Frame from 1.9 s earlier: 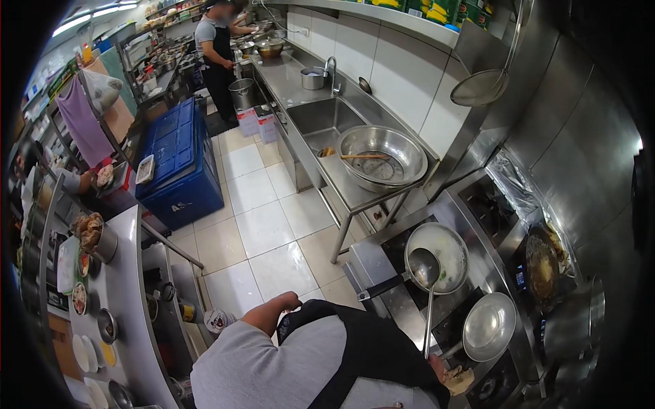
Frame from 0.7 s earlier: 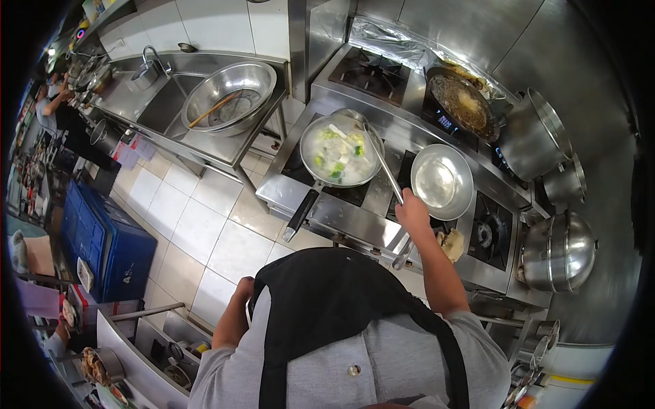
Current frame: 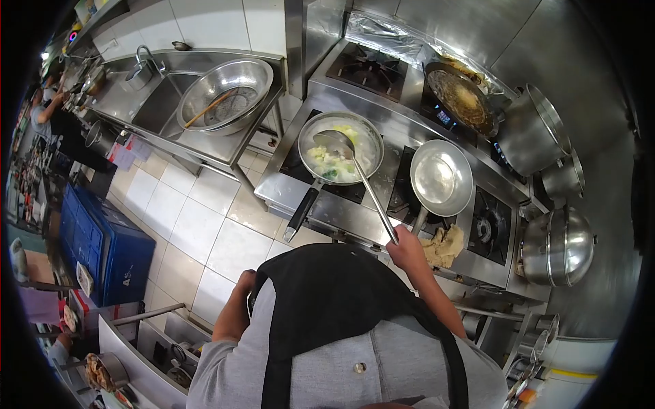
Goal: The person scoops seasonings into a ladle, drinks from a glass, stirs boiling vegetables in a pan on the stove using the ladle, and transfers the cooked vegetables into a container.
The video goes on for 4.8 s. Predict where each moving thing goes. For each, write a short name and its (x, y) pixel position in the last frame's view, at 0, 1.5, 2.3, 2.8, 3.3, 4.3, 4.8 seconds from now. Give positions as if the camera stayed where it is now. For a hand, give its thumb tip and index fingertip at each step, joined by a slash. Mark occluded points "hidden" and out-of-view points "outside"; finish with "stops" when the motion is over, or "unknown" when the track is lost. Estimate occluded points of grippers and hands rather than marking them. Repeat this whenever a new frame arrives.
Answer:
long steel ladle with wooden grip: (366, 184) (380, 164) (363, 197) (367, 182) (381, 163) (360, 183) (351, 188)
left hand: (262, 273)/(259, 277) (259, 278)/(258, 279) (259, 270)/(259, 271) (255, 281)/(256, 284) (260, 282)/(257, 285) (254, 272)/(256, 275) (252, 283)/(251, 285)
right hand: (392, 243)/(396, 236) (399, 207)/(404, 200) (397, 263)/(402, 258) (397, 234)/(400, 226) (401, 215)/(407, 211) (381, 249)/(387, 249) (371, 245)/(377, 241)

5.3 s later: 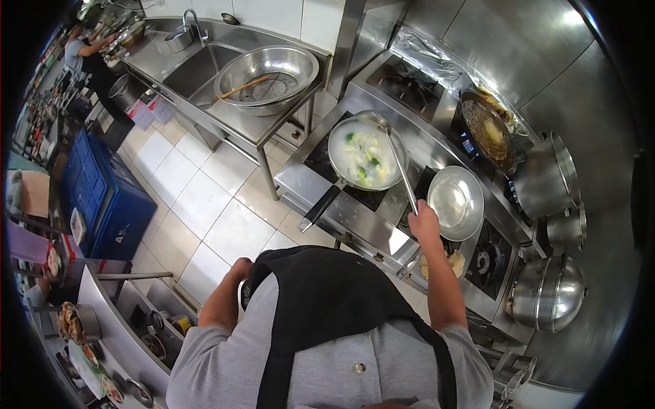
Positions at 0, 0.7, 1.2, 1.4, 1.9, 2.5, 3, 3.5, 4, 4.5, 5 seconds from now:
long steel ladle with wooden grip: (400, 167) (394, 188) (431, 168) (410, 189) (394, 182) (405, 189) (378, 201) (386, 184) (396, 174) (399, 187) (397, 189)
left hand: (255, 265)/(252, 268) (259, 265)/(256, 269) (262, 258)/(257, 267) (253, 263)/(250, 273) (262, 259)/(259, 264) (252, 265)/(252, 265) (254, 258)/(254, 258) (260, 261)/(257, 260) (261, 265)/(258, 266) (279, 222)/(283, 231) (324, 204)/(329, 211)
right hand: (414, 213)/(420, 211) (405, 248)/(409, 247) (415, 242)/(421, 229) (399, 258)/(402, 253) (395, 251)/(394, 243) (398, 247)/(401, 244) (385, 269)/(390, 267) (397, 242)/(402, 237) (406, 227)/(411, 223) (411, 245)/(416, 239) (400, 231)/(406, 227)

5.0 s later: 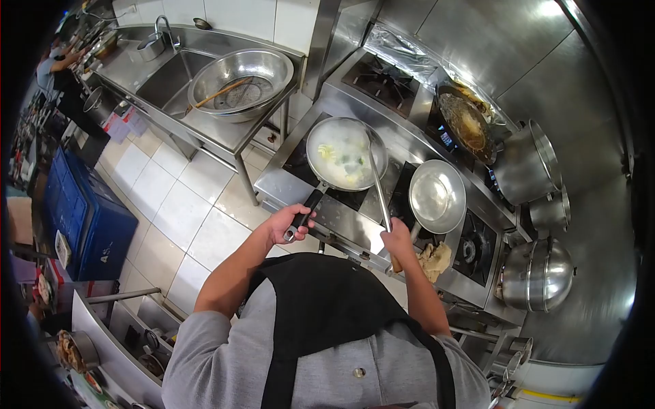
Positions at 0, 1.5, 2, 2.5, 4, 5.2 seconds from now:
long steel ladle with wooden grip: (379, 188) (369, 193) (358, 177) (395, 189) (392, 177) (384, 192)
left hand: (307, 208)/(313, 216) (217, 300)/(219, 305) (231, 281)/(230, 288) (231, 277)/(231, 283) (258, 245)/(258, 248) (299, 223)/(295, 217)
right hand: (386, 230)/(391, 225) (380, 254)/(384, 250) (356, 243)/(356, 234) (377, 243)/(379, 237) (388, 245)/(389, 243) (387, 258)/(388, 254)

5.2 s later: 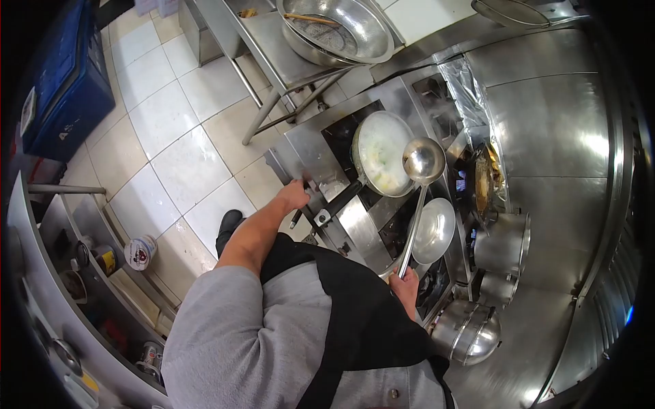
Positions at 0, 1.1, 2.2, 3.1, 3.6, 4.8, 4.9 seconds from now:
long steel ladle with wooden grip: (418, 215) (410, 201) (391, 205) (412, 197) (405, 214) (198, 221) (168, 217)
steel frying pan with black handle: (385, 154) (385, 154) (385, 154) (385, 154) (383, 158) (87, 320) (77, 336)
left hand: (305, 194)/(301, 185) (197, 241)/(197, 238) (230, 216)/(223, 217) (355, 193)/(353, 202) (353, 222)/(346, 216) outside outside
right hand: (392, 274)/(394, 270) (398, 248)/(401, 246) (383, 264)/(387, 260) (401, 242)/(406, 237) (388, 264)/(390, 263) (270, 274)/(264, 267) (237, 264)/(233, 257)

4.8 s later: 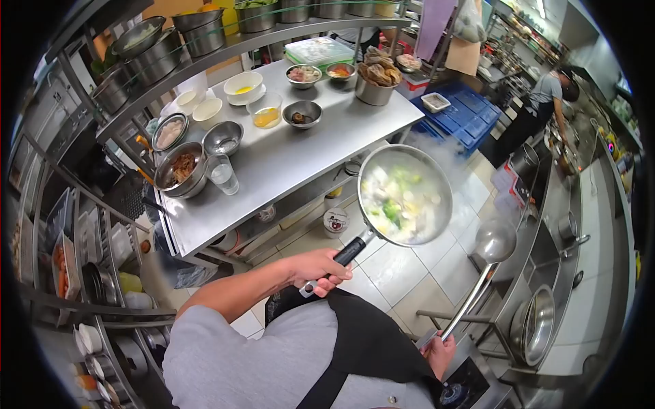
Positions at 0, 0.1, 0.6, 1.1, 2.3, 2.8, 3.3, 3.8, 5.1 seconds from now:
long steel ladle with wooden grip: (474, 293) (465, 275) (438, 209) (428, 137) (354, 92) (416, 111) (444, 168) (453, 173) (399, 202)
steel frying pan with black handle: (404, 195) (386, 168) (351, 105) (342, 84) (267, 70) (333, 66) (373, 101) (391, 146) (377, 158)
left hand: (352, 277)/(342, 274) (342, 250)/(331, 247) (322, 180)/(316, 178) (349, 148)/(343, 150) (248, 129)/(246, 132) (301, 129)/(299, 131) (320, 155)/(318, 153) (341, 198)/(335, 193) (328, 207)/(322, 203)
right hand: (435, 339)/(439, 334) (434, 319)/(437, 316) (422, 246)/(423, 245) (446, 189)/(448, 186) (374, 129)/(376, 132) (424, 159)/(423, 157) (424, 215)/(426, 219) (464, 237)/(470, 238) (414, 247)/(411, 248)

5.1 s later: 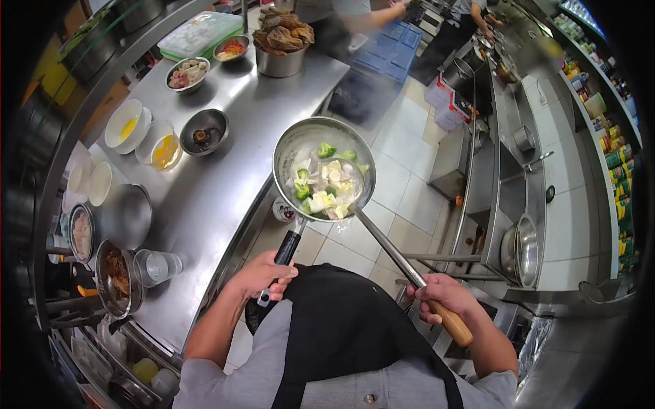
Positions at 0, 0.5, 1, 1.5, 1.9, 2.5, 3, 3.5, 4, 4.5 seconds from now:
long steel ladle with wooden grip: (381, 239) (332, 222) (245, 201) (157, 171) (137, 149) (169, 157) (216, 136) (312, 157) (360, 207) (348, 220)
steel frying pan with black handle: (323, 170) (256, 167) (209, 177) (194, 185) (185, 187) (182, 189) (194, 181) (228, 162) (278, 149) (279, 152)
left hand: (297, 273)/(287, 270) (251, 286)/(241, 282) (222, 287)/(216, 285) (214, 291)/(208, 291) (210, 292)/(204, 293) (208, 293)/(202, 293) (215, 292)/(207, 293) (236, 278)/(227, 275) (270, 255)/(261, 252) (270, 256)/(262, 254)
right hand: (418, 295)/(413, 294) (390, 283)/(382, 280) (321, 261)/(312, 259) (197, 193)/(204, 200) (159, 162)/(167, 168) (203, 192)/(207, 192) (276, 191)/(281, 179) (374, 220)/(382, 211) (397, 271)/(402, 273) (396, 273)/(390, 271)

